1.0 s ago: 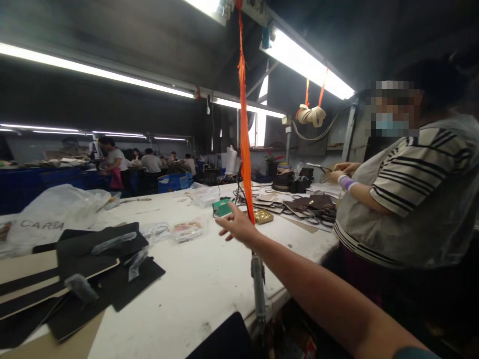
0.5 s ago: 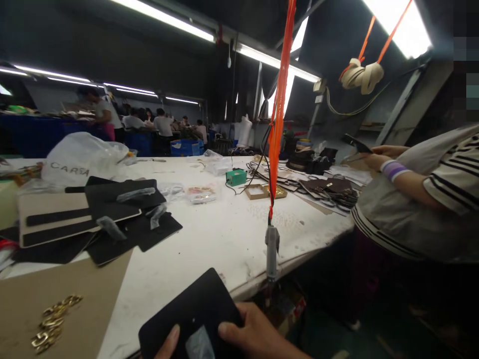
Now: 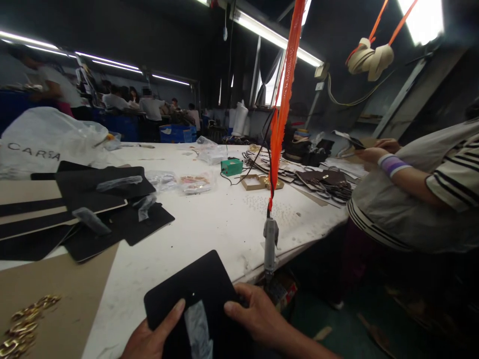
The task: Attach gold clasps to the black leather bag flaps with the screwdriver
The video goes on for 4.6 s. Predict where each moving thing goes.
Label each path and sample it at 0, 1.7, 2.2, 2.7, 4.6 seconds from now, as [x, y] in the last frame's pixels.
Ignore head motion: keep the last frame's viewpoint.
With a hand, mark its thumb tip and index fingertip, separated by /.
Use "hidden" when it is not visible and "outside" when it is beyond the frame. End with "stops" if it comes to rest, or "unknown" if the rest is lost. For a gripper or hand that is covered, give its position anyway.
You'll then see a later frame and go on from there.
black leather bag flap: [196, 311] hidden hidden hidden outside
gold clasp: hidden [38, 327] [73, 298] [111, 265] outside
right hand: [226, 306]/[222, 305] [43, 322]/[52, 318] [46, 327]/[69, 305] [101, 280]/[105, 271] outside

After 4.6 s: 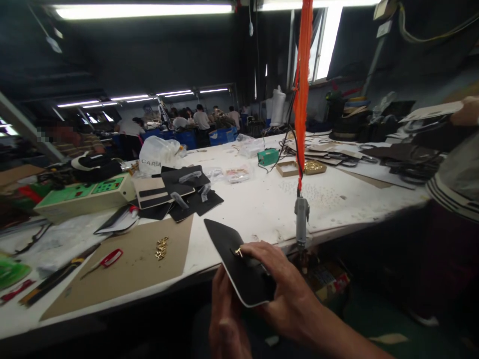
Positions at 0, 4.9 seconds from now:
right hand: [246, 293]/[245, 251] [327, 208]/[331, 207]

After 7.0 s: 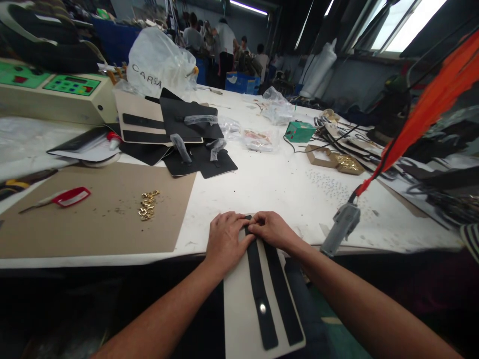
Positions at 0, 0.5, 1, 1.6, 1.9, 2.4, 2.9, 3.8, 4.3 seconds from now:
grey electric screwdriver: [341, 229] [341, 229] [338, 227] [293, 189] [281, 193] [280, 195] [273, 196] [311, 183] [358, 242]
right hand: [252, 229]/[252, 231] [276, 228]/[275, 230] [329, 224]/[331, 224] [267, 190]/[272, 178] [256, 193]/[261, 185] [254, 197]/[258, 190] [247, 204]/[252, 204] [281, 194]/[279, 186] [350, 262]/[364, 247]

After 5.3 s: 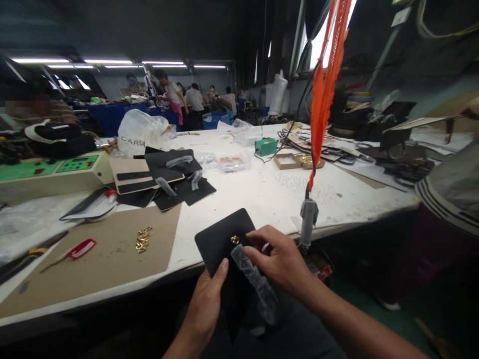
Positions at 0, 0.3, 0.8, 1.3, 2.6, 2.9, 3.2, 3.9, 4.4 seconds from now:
black leather bag flap: [234, 261] [229, 261] [231, 282] [229, 278] [238, 270] [238, 262] [231, 264] [229, 261] [222, 261]
gold clasp: [235, 239] [234, 245] [232, 253] [231, 252] [248, 281] [251, 276] [247, 278] [246, 278] hidden
left hand: [227, 259]/[234, 249] [229, 266]/[236, 256] [222, 265]/[233, 257] [232, 269]/[235, 265] [234, 272]/[236, 264] [236, 268]/[239, 261] [233, 267]/[238, 262] [235, 269]/[238, 267] [233, 271]/[232, 267]
right hand: [247, 253]/[246, 247] [235, 251]/[238, 249] [232, 257]/[234, 257] [230, 257]/[235, 255] [261, 253]/[263, 242] [254, 283]/[257, 281] [249, 287]/[247, 283] [244, 284]/[254, 281] [243, 277]/[252, 281]

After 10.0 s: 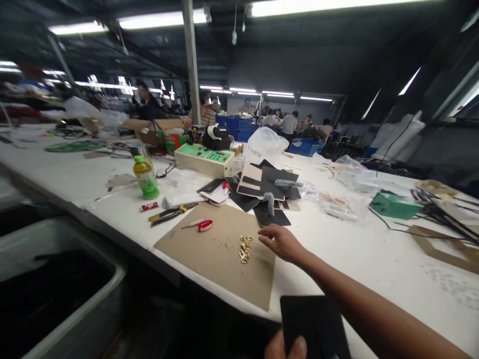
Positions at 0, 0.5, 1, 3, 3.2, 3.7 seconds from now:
black leather bag flap: hidden hidden [313, 339] outside outside outside
gold clasp: hidden hidden [287, 242] outside outside outside
right hand: [262, 239]/[260, 237] [255, 242]/[252, 241] [290, 249]/[288, 250] outside outside unknown

